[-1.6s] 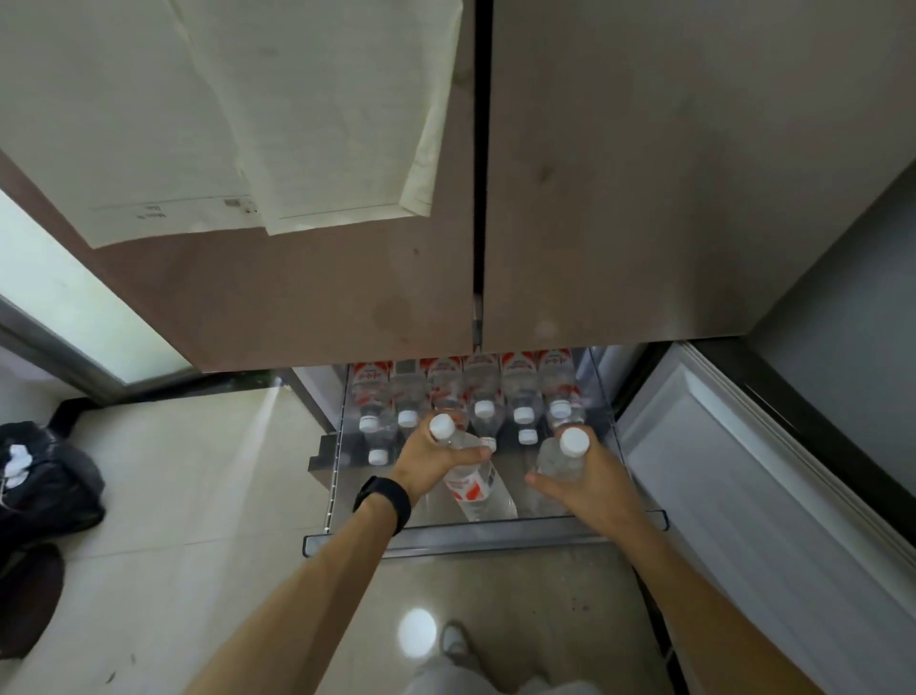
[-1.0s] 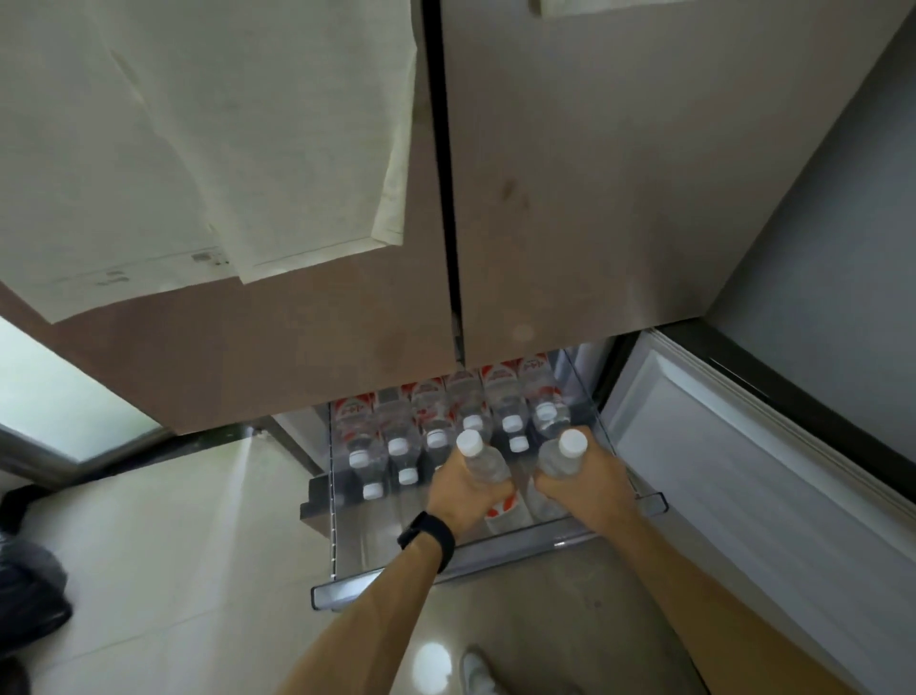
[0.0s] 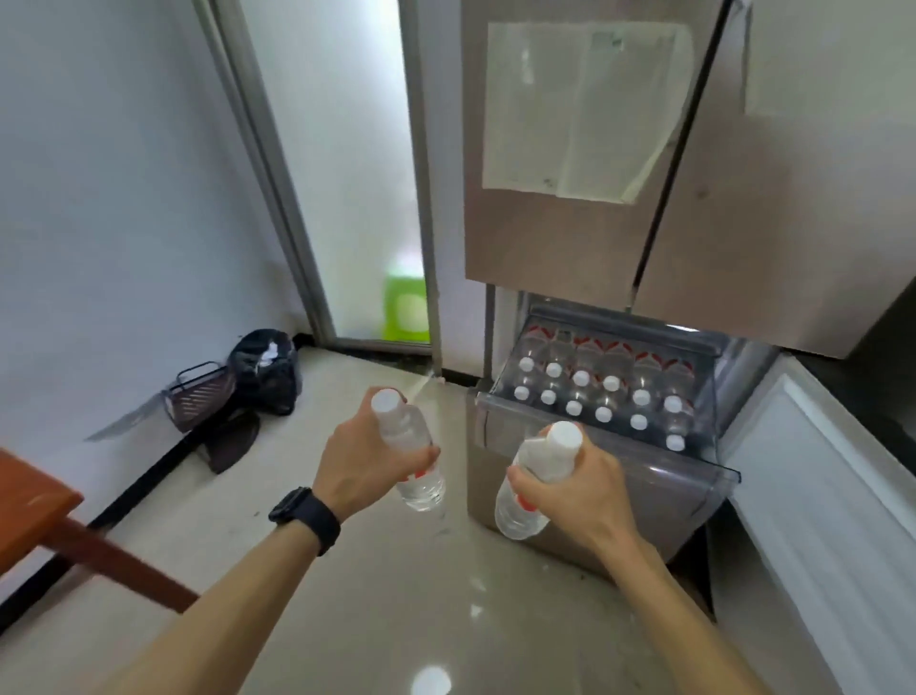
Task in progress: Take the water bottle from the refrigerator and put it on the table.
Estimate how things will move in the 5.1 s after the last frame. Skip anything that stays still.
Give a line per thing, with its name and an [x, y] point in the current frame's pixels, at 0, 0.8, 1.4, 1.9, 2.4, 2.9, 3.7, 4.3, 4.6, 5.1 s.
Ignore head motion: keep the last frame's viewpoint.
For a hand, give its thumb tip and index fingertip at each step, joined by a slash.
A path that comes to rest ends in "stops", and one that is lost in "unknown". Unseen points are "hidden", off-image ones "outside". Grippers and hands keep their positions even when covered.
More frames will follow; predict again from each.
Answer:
clear water bottle with red label: [408, 451] hidden hidden hidden hidden hidden hidden outside outside hidden
clear water bottle with red label: [535, 481] hidden hidden hidden outside outside outside outside outside outside

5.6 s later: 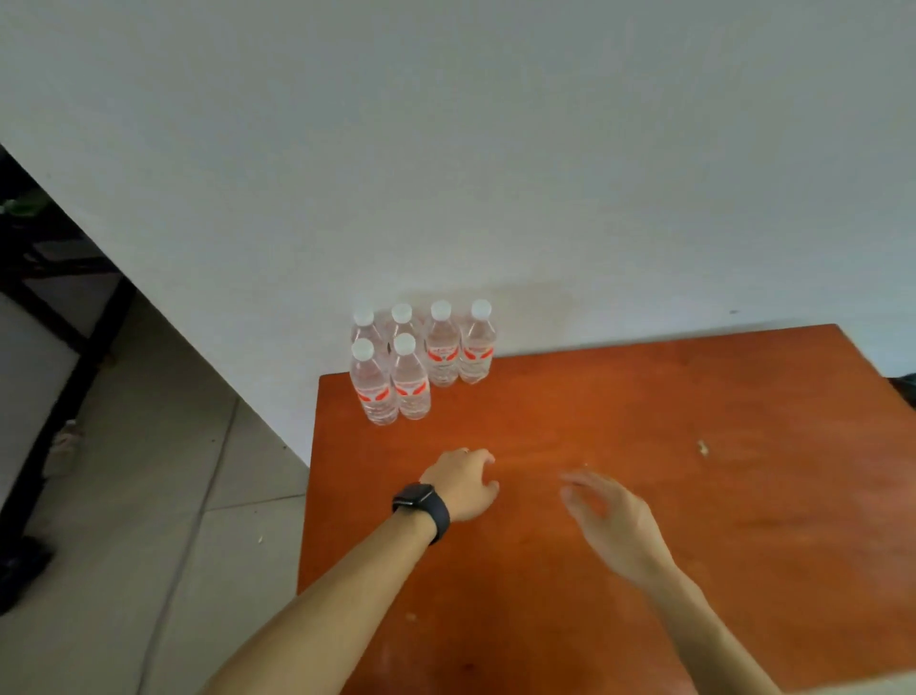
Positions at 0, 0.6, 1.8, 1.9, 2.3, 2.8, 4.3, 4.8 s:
left hand: [500, 479]/[493, 457] outside unknown
right hand: [564, 488]/[557, 472] outside unknown

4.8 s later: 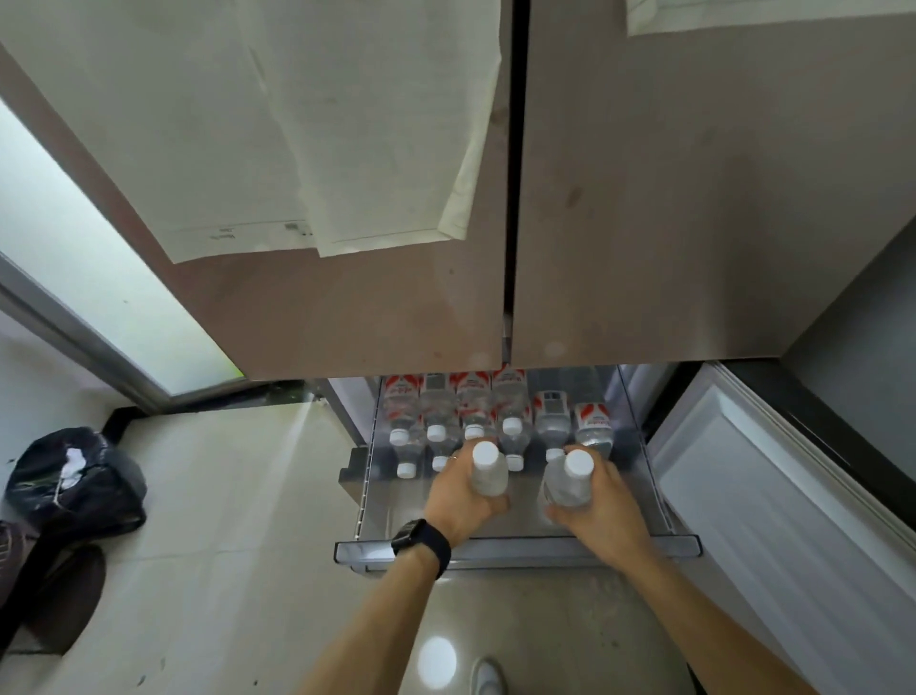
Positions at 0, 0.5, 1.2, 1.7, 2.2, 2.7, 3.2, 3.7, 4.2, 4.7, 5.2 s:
clear water bottle with red label: [487, 477] [471, 457] outside hidden hidden hidden hidden hidden hidden hidden hidden
clear water bottle with red label: [567, 484] [577, 478] outside hidden hidden hidden hidden hidden hidden hidden hidden
left hand: [512, 501]/[496, 456] [501, 465]/[477, 426] outside unknown
right hand: [540, 513]/[563, 455] [544, 494]/[572, 454] outside unknown

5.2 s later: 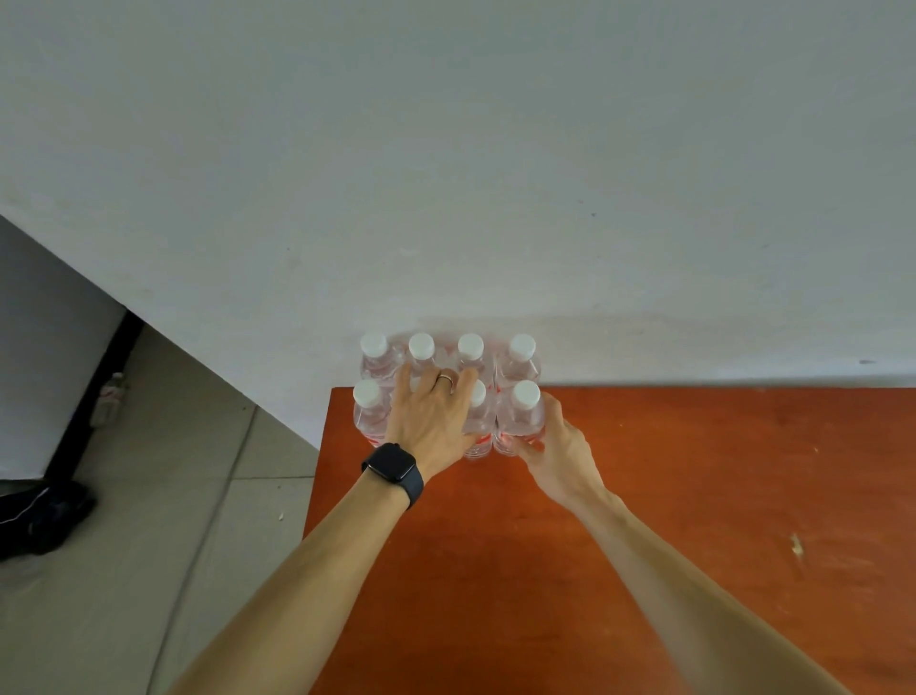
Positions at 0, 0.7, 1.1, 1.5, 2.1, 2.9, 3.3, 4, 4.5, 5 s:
left hand: [481, 428]/[466, 370] [495, 426]/[496, 371] [800, 558]/[811, 515] unknown
right hand: [506, 437]/[530, 397] [540, 459]/[564, 410] outside unknown

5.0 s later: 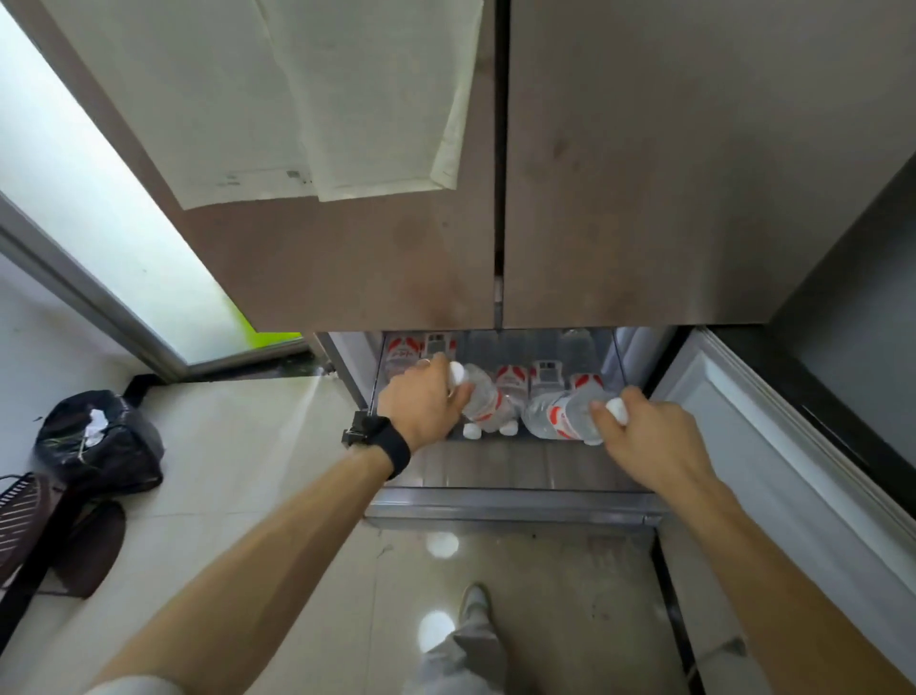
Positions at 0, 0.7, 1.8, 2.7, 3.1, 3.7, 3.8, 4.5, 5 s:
clear water bottle with red label: [482, 397] [485, 427] [404, 439] hidden hidden hidden hidden hidden hidden
clear water bottle with red label: [575, 414] [545, 450] [519, 423] hidden hidden hidden hidden hidden hidden
left hand: [469, 378]/[445, 373] [499, 437]/[484, 396] [447, 451]/[404, 400] unknown
right hand: [602, 403]/[627, 416] [515, 452]/[542, 428] [485, 437]/[515, 388] unknown

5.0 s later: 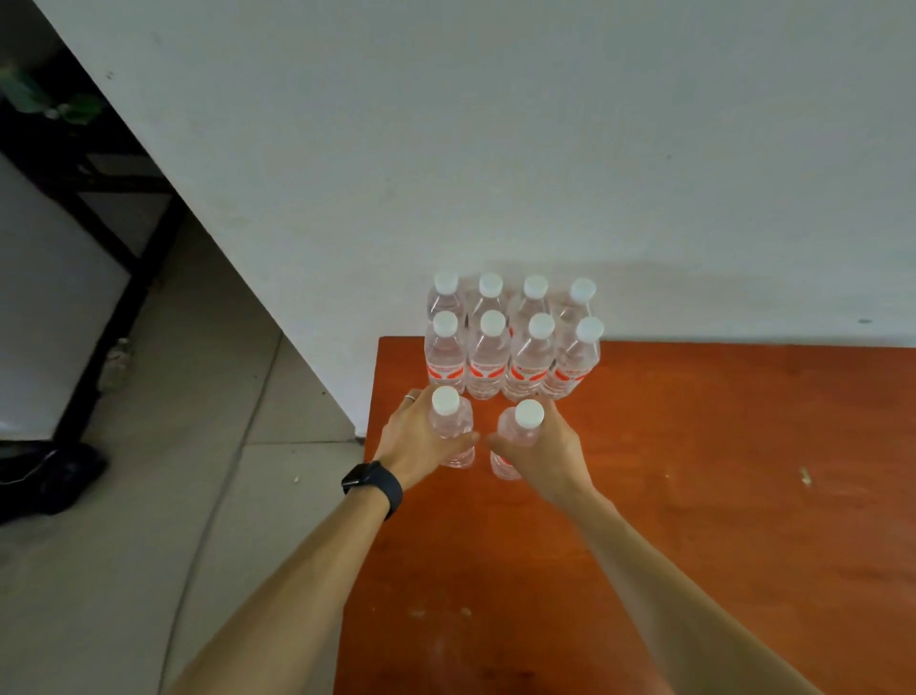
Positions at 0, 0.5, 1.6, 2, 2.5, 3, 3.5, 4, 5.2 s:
clear water bottle with red label: [452, 427] [441, 413] [441, 393] [442, 394] [440, 397] [440, 397] hidden hidden hidden
clear water bottle with red label: [515, 438] [514, 423] [491, 394] [492, 395] [489, 399] [489, 399] hidden hidden hidden
left hand: [482, 431]/[452, 390] [461, 428]/[433, 379] [466, 415]/[427, 358] [461, 415]/[422, 365] [445, 470]/[435, 435] outside/[824, 641] unknown
right hand: [484, 439]/[518, 397] [494, 437]/[529, 387] [472, 415]/[510, 358] [484, 420]/[515, 366] [542, 496]/[550, 458] outside unknown

